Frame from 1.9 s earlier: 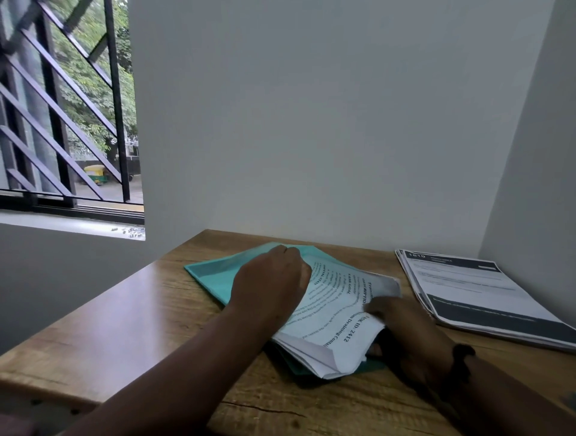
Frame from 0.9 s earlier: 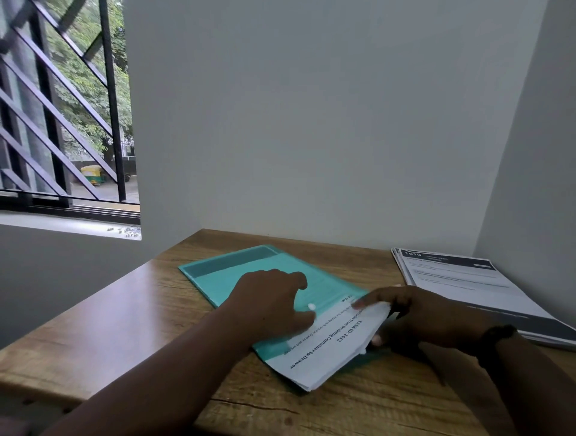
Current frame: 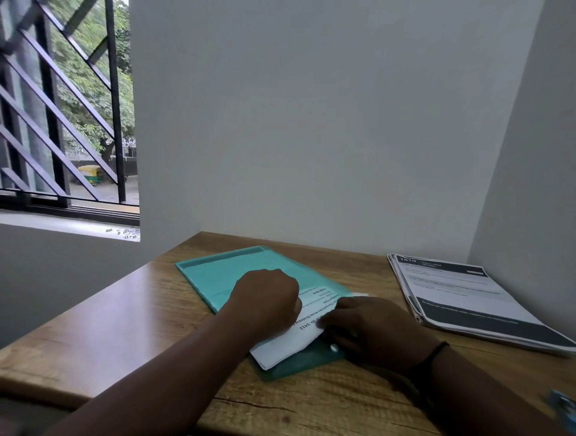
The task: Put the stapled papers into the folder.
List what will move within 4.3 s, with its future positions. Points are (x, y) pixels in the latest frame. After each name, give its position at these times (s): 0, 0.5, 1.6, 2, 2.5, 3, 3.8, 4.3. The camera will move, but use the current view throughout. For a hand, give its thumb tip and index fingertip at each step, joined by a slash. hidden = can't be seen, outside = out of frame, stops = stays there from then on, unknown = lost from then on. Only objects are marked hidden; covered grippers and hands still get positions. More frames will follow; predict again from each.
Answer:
teal plastic folder: (265, 277) (258, 275) (268, 281) (247, 275) (241, 275) (241, 275) (241, 275) (257, 280)
white stapled papers titled Task ID 2412: (301, 322) (292, 311) (268, 323) (268, 323) (268, 323) (268, 323) (268, 323) hidden
stapled papers headed 1610 Dining Area: (466, 295) (466, 295) (446, 279) (363, 283) (329, 284) (330, 271) (383, 212) (353, 246)
left hand: (291, 287)/(276, 297) (292, 286)/(276, 299) (355, 304)/(343, 281) (301, 278)/(309, 271) (288, 269)/(304, 255) (271, 237)/(284, 227) (282, 261)/(274, 242) (314, 322)/(290, 280)
right hand: (330, 340)/(317, 331) (305, 315)/(300, 304) (450, 254)/(446, 263) (303, 298)/(290, 277) (347, 251)/(348, 231) (383, 262)/(380, 258) (433, 223)/(431, 216) (407, 242)/(419, 245)

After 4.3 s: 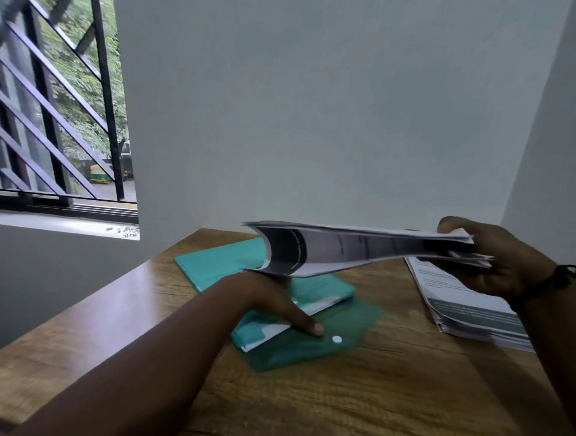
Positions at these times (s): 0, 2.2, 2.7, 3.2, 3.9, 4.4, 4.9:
teal plastic folder: (256, 283) (237, 262) (230, 265) (243, 262) (242, 266) (244, 265) (259, 267)
stapled papers headed 1610 Dining Area: (364, 247) hidden (398, 254) (367, 277) (292, 283) (303, 289) (309, 306)
left hand: (320, 331)/(294, 281) (285, 286)/(274, 271) (262, 242)/(259, 246) (276, 228)/(275, 238) (289, 234)/(289, 239) (298, 235)/(297, 242) (316, 286)/(303, 275)

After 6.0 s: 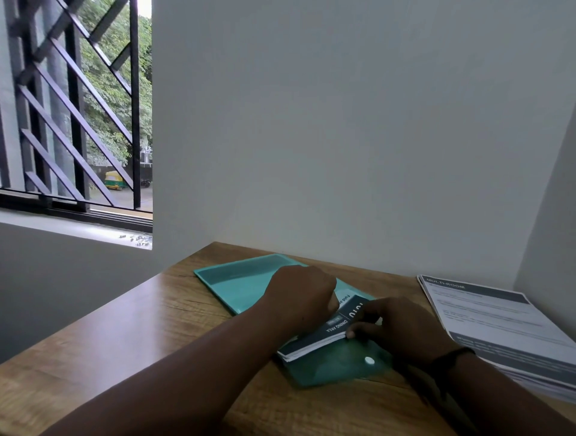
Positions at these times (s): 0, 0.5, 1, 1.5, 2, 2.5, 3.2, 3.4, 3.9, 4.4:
teal plastic folder: (275, 288) (291, 292) (330, 299) (331, 298) (312, 322) stops
stapled papers headed 1610 Dining Area: (311, 319) (308, 299) stops
stapled papers headed Multi-Room: (500, 325) (500, 325) outside (526, 320) (420, 312) (418, 291) (448, 257) (407, 246) (395, 263) (397, 245)
left hand: (329, 282)/(316, 291) (351, 322)/(333, 316) (382, 360)/(347, 317) (373, 340)/(360, 313) (323, 289)/(324, 275) (311, 252)/(320, 242) (333, 271)/(336, 268) (314, 275)/(320, 262) (274, 253)/(285, 255) (287, 240)/(290, 235)
right hand: (343, 329)/(353, 326) (405, 298)/(422, 299) (469, 309)/(469, 311) (426, 259)/(430, 270) (304, 324)/(336, 337) (436, 242)/(422, 266) (445, 244)/(424, 240) (424, 243)/(407, 249) (435, 275)/(421, 276) (433, 275)/(416, 262)

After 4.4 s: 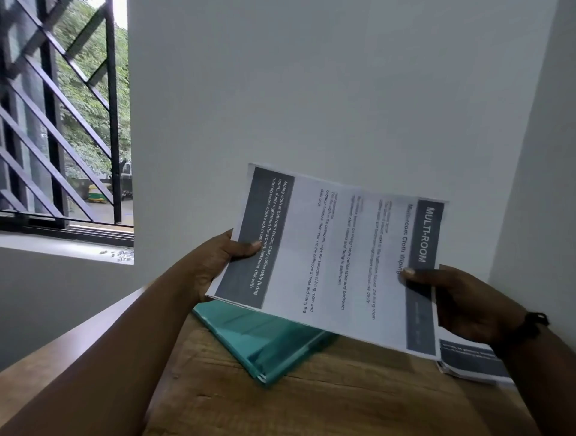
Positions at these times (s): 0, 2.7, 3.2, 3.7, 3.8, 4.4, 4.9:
teal plastic folder: (256, 333) (229, 295) (224, 298) (221, 294) (221, 293) (222, 294) (231, 298)
stapled papers headed Multi-Room: (333, 259) hidden hidden (346, 317) (327, 318) (296, 319) (301, 329)
left hand: (263, 252)/(267, 245) (266, 287)/(259, 297) (262, 285)/(256, 297) (272, 274)/(264, 289) (274, 271)/(266, 286) (272, 255)/(268, 268) (290, 270)/(282, 282)

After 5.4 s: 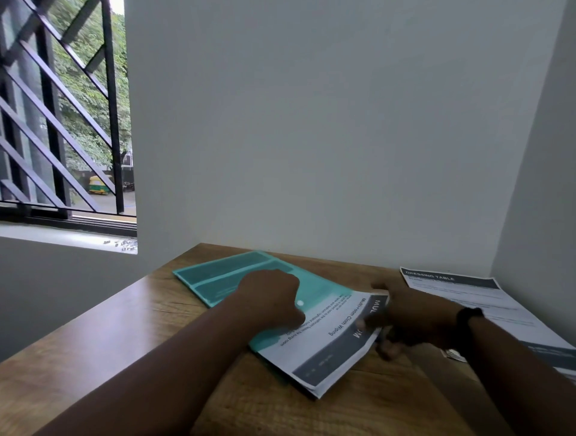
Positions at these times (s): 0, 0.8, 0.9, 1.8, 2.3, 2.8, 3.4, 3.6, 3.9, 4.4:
teal plastic folder: (256, 288) (259, 284) (260, 285) (269, 291) (267, 289) (267, 288) (267, 288) (268, 287) (248, 286) (248, 286)
stapled papers headed Multi-Room: (311, 333) (292, 311) (295, 312) (287, 292) stops
stapled papers headed Dressing Table: (486, 315) (486, 315) (486, 315) (486, 315) (486, 315) (486, 315) (495, 323) (459, 301) (344, 284) (333, 291)
left hand: (300, 310)/(290, 290) (293, 283)/(284, 291) (300, 287)/(291, 296) (354, 341)/(328, 301) (348, 337)/(327, 302) (347, 335)/(327, 303) (342, 316)/(328, 296) (338, 302)/(334, 293) (314, 251)/(318, 260) (294, 272)/(306, 249)
right hand: (365, 340)/(361, 298) (320, 313)/(321, 308) (321, 310)/(325, 305) (428, 319)/(432, 313) (433, 324)/(435, 322) (434, 316)/(442, 296) (431, 298)/(425, 286) (409, 269)/(406, 241) (301, 307)/(305, 252) (379, 257)/(401, 223)

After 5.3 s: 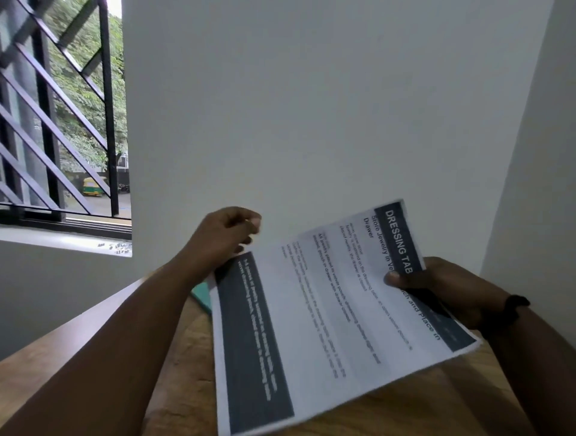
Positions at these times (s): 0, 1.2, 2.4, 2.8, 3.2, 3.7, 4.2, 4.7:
teal plastic folder: (202, 297) (202, 297) (219, 283) (210, 281) (203, 281) (206, 280) (232, 289) (236, 290)
stapled papers headed Dressing Table: (333, 315) (376, 217) (359, 301) (360, 290) (352, 291) (343, 292) (297, 307) (301, 303)
left hand: (258, 221)/(261, 219) (279, 261)/(282, 268) (265, 311)/(241, 287) (263, 300)/(245, 283) (241, 274)/(240, 276) (235, 240)/(231, 257) (284, 247)/(278, 262) (278, 243)/(272, 257)
right hand: (390, 282)/(378, 282) (458, 246)/(444, 234) (429, 296)/(401, 288) (441, 291)/(414, 278) unknown

